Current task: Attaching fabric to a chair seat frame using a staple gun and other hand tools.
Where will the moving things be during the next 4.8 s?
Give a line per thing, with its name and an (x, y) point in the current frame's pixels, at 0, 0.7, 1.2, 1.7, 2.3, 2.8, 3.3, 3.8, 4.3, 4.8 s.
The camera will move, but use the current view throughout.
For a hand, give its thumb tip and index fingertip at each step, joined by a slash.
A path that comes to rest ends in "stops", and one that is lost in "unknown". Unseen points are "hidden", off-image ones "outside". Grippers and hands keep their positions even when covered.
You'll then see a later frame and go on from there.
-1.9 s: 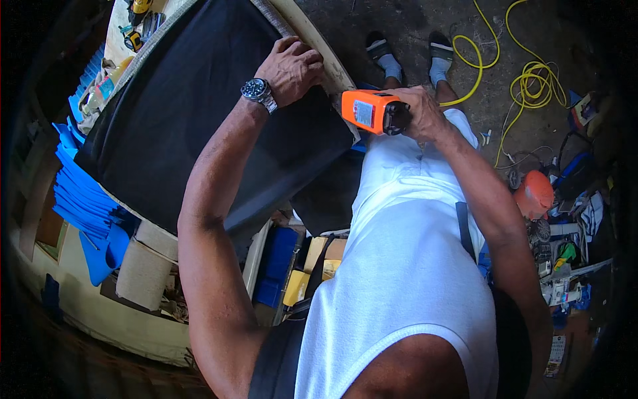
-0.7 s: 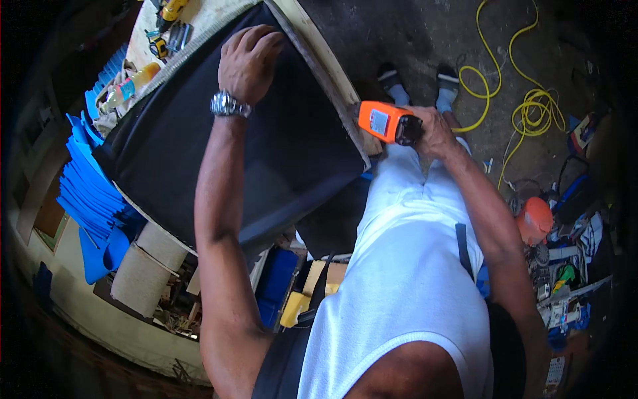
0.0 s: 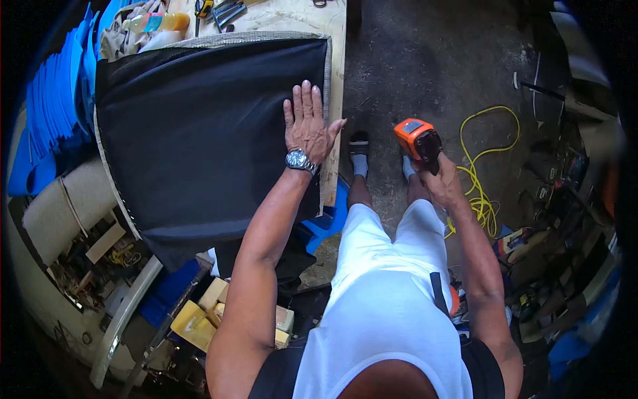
orange pneumatic staple gun: (417, 141) (367, 57) (363, 74) (359, 96) (362, 124) (376, 143) (363, 163) (369, 166) (400, 175) (401, 178)
black fabric cover on chair seat: (204, 140) (213, 147) (212, 155) (220, 156) (225, 155) (227, 161) (219, 164) (234, 161) (221, 165) (209, 160)
left hand: (342, 122)/(316, 90) (347, 126)/(330, 90) (305, 116)/(274, 89) (106, 152)/(93, 156) (107, 153)/(94, 143) (111, 157)/(94, 151) (117, 158)/(87, 170) (116, 167)/(94, 173) (325, 163)/(319, 159) (317, 159)/(312, 161)
right hand: (416, 169)/(420, 152) (367, 83)/(369, 77) (362, 99)/(365, 87) (362, 121)/(362, 107) (362, 151)/(362, 136) (373, 169)/(375, 154) (374, 175)/(366, 149) (379, 169)/(367, 149) (404, 193)/(407, 179) (410, 193)/(410, 177)

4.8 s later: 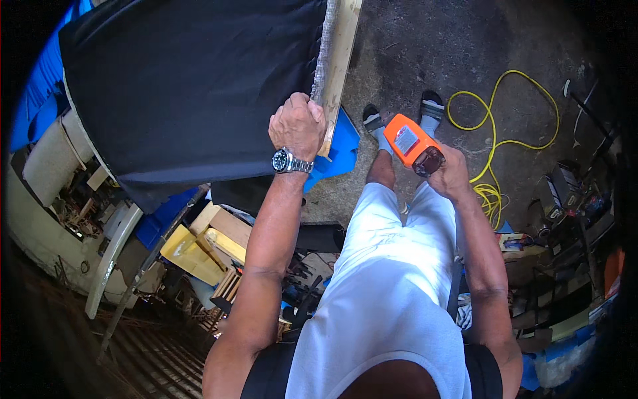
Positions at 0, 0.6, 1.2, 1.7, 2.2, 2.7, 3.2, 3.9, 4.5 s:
orange pneumatic staple gun: (411, 144) (405, 141) (381, 122) (356, 110) (356, 123) (360, 134) (356, 131) (359, 120) (349, 111)
black fabric cover on chair seat: (189, 95) (188, 91) (194, 93) (202, 101) (206, 104) (204, 103) (204, 101) (210, 106) (211, 106)
left hand: (312, 102)/(306, 103) (312, 102)/(305, 105) (331, 148)/(328, 125) (330, 144)/(334, 129) (333, 144)/(335, 133) (334, 145)/(334, 133) (334, 145)/(333, 135) (336, 144)/(335, 136) (340, 148)/(338, 138)
right hand: (417, 164)/(421, 145) (420, 161)/(417, 137) (390, 146)/(390, 128) (379, 130)/(375, 110) (374, 138)/(372, 111) (375, 150)/(374, 122) (373, 147)/(371, 125) (368, 144)/(368, 133) (356, 133)/(363, 115)

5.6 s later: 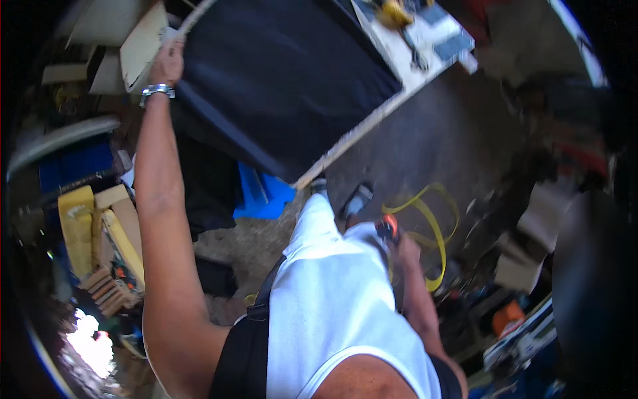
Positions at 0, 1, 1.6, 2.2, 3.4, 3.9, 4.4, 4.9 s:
orange pneumatic staple gun: (389, 229) (432, 95) (397, 59) (405, 50) stops
black fabric cover on chair seat: (279, 85) (302, 49) (294, 62) (292, 58) (293, 58) (289, 63) (283, 59) (288, 66)
left hand: (179, 39)/(175, 37) outside outside outside outside outside outside outside
right hand: (387, 243)/(396, 234) (442, 120)/(442, 99) (408, 81)/(405, 59) (340, 9)/outside outside outside outside outside

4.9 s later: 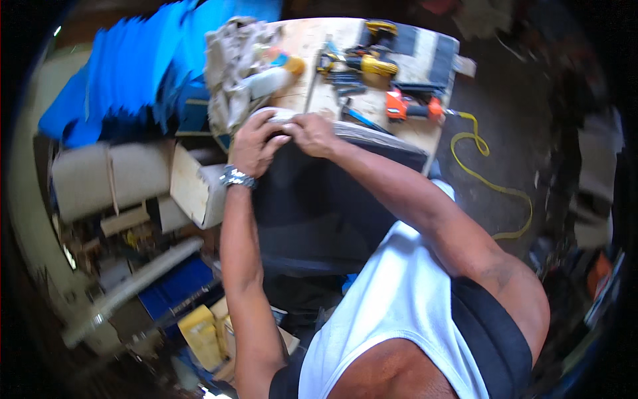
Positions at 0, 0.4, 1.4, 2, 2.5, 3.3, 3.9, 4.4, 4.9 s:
orange pneumatic staple gun: (405, 105) (404, 107) (398, 75) (342, 109) (378, 101) (336, 107) (319, 98) (348, 86) (331, 98)
left hand: (286, 138)/(282, 128) (286, 134)/(281, 130) (290, 123)/(273, 117) (295, 113)/(274, 110) (270, 140)/(257, 130) (278, 122)/(267, 122) (238, 124)/(227, 122) (272, 133)/(264, 129) (272, 126)/(258, 125)
right hand: (285, 127)/(289, 129) (398, 116)/(401, 106) (412, 106)/(409, 97) (362, 114)/(353, 106) (401, 116)/(376, 100) (356, 102)/(326, 93) (342, 105)/(322, 93) (372, 96)/(353, 85) (354, 99)/(337, 89)

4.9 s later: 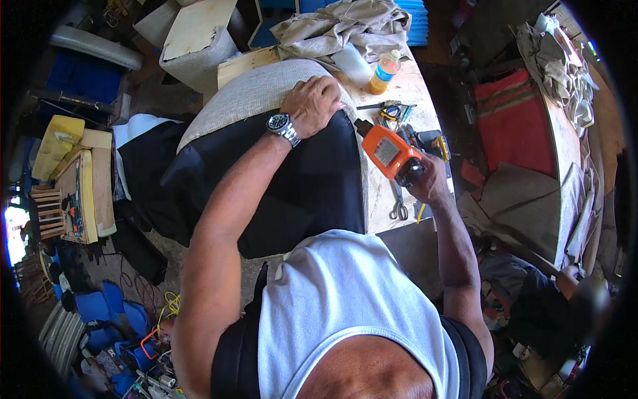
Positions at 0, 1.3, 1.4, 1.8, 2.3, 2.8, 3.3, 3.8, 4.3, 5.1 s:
orange pneumatic staple gun: (390, 154) (422, 212) (422, 207) (422, 200) (429, 200) (319, 221) (401, 195) (425, 180) (406, 154) (466, 180)
black fabric cover on chair seat: (289, 185) (267, 177) stops
strip of metal staples: hidden hidden hidden hidden (383, 225) (374, 238) (355, 262) (309, 314) (312, 234) hidden
left hand: (340, 108)/(336, 93) (400, 137)/(396, 130) (377, 143)/(371, 133) (359, 134)/(356, 130) (401, 204)/(397, 196) (305, 239)/(288, 234) (247, 269)/(245, 267) (256, 332)/(241, 308) (326, 233)/(284, 208) (321, 251)/(317, 218)
right hand: (399, 175)/(401, 158) (415, 224)/(423, 223) (417, 220)/(425, 220) (421, 212)/(426, 215) (425, 208)/(424, 215) (325, 239)/(319, 235) (426, 228)/(356, 197) (446, 202)/(381, 200) (435, 172)/(372, 174) (480, 208)/(443, 200)

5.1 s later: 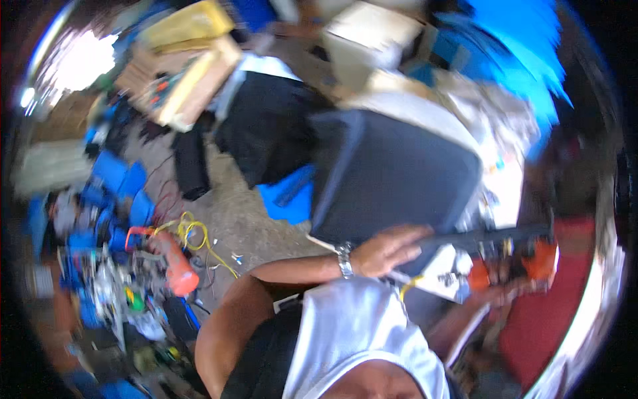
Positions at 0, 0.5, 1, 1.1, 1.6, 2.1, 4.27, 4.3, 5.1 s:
orange pneumatic staple gun: (530, 260) (494, 317) (497, 273) (497, 273) (479, 217) (485, 206) (402, 307) (403, 307) (409, 295)
black fabric cover on chair seat: (394, 180) (394, 180) (394, 180) (394, 180) (393, 197) (398, 198) (381, 174) (381, 176) (383, 171)
left hand: (416, 254)/(424, 229) (453, 310)/(452, 288) (458, 264)/(455, 255) (463, 235)/(470, 215) (479, 169)/(477, 152) (485, 148)/(478, 141) (419, 258)/(427, 255) stops
right hand: (528, 289)/(512, 266) (478, 332)/(480, 311) (476, 283)/(467, 284) (478, 281)/(469, 280) (463, 227)/(463, 229) (469, 214)/(473, 215) (396, 304)/(387, 301) (397, 303)/(388, 299) (405, 291)/(392, 290)

